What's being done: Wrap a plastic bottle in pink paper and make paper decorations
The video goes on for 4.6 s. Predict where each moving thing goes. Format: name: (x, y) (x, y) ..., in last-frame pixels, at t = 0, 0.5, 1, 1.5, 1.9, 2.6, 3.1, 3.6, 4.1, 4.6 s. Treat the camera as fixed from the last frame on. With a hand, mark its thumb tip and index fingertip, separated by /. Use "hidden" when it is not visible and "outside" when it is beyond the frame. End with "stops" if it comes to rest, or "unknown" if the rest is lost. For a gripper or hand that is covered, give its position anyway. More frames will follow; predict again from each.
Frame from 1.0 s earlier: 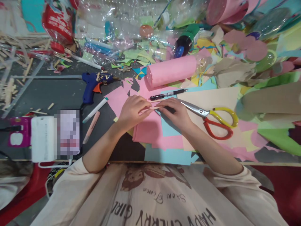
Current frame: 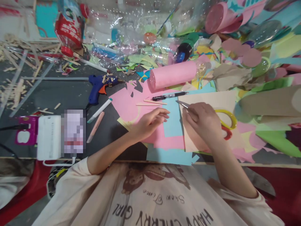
scissors with red and yellow handles: (206, 116) (213, 116) (219, 114) (220, 117) stops
beige paper sheet: (207, 119) (211, 120) (169, 123) (148, 118) (151, 121) (161, 137) (161, 136) (162, 137) stops
left hand: (163, 118)/(168, 115) (191, 129)/(195, 117) (146, 125)/(147, 118) (124, 114)/(122, 100) (128, 119)/(132, 117) (150, 135)/(156, 126) (158, 136)/(164, 123) (164, 139)/(165, 121) (165, 135)/(162, 120) (160, 134)/(166, 122)
right hand: (187, 112)/(186, 111) (198, 110)/(195, 106) (206, 108)/(204, 105) (185, 116)/(185, 104) (184, 116)/(177, 111) (187, 115)/(180, 115) (179, 111)/(175, 108) (172, 112)/(167, 113) (172, 119)/(166, 118) (169, 122)/(164, 119)

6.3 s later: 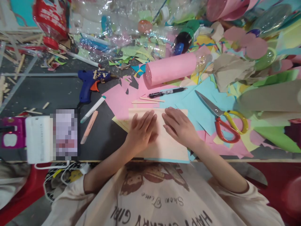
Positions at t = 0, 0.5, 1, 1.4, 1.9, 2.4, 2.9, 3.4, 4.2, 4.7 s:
beige paper sheet: (159, 135) (159, 135) (159, 135) (159, 136) (158, 136) (159, 135) (158, 135) (159, 135) (177, 123) (176, 88)
left hand: (155, 132)/(157, 116) (156, 133)/(157, 116) (155, 131)/(157, 115) (153, 132)/(156, 116) (152, 130)/(156, 115) (139, 126)/(143, 114) (136, 126)/(136, 113) (132, 119)/(136, 113) (160, 119)/(155, 101) (139, 95)/(143, 100)
right hand: (165, 125)/(160, 117) (165, 125)/(161, 116) (165, 125)/(159, 118) (160, 124)/(153, 119) (161, 123)/(156, 119) (178, 124)/(172, 109) (185, 125)/(180, 122) (183, 118)/(181, 109) (203, 94)/(197, 94) (223, 109)/(221, 102)

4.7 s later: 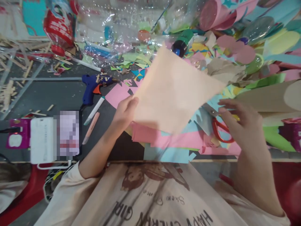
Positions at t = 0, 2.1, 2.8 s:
scissors with red and yellow handles: (215, 114) hidden (170, 131)
beige paper sheet: (173, 91) (147, 61) (147, 62)
left hand: (139, 97)/(143, 102) (139, 99)/(132, 87) (141, 101)/(135, 88)

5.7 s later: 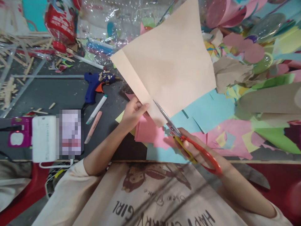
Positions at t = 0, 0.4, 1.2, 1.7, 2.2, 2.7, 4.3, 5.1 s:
scissors with red and yellow handles: (176, 132) (174, 132) (175, 132) (175, 132) (174, 132) (173, 132) (169, 132) hidden
beige paper sheet: (168, 66) (167, 63) (166, 72) (169, 76) (169, 77) (170, 82) (171, 89) (173, 96)
left hand: (151, 104)/(147, 99) (150, 104)/(145, 99) (150, 103)/(146, 102) (152, 106)/(150, 101) (151, 106)/(147, 101) (147, 99)/(144, 104) (148, 103)/(146, 96) (151, 104)/(151, 99)

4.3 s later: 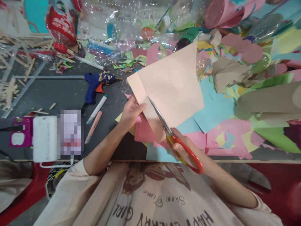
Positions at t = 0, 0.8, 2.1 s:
beige paper sheet: (170, 89) (173, 97) (177, 107)

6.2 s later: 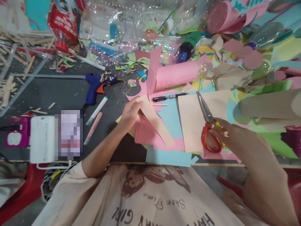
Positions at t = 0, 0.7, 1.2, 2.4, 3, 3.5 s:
beige paper strip: (156, 121) (162, 113) (173, 113) (169, 115) (165, 111) (166, 110)
left hand: (147, 102)/(143, 108) (153, 110)/(151, 110) (156, 111)/(153, 111) (160, 112)/(156, 107) (156, 109)/(156, 106) (152, 109)/(152, 103)
right hand: (211, 128)/(212, 124) (161, 106)/(162, 115) (161, 110)/(160, 107) (159, 108)/(153, 118) (158, 108)/(161, 115) (160, 106)/(163, 112)

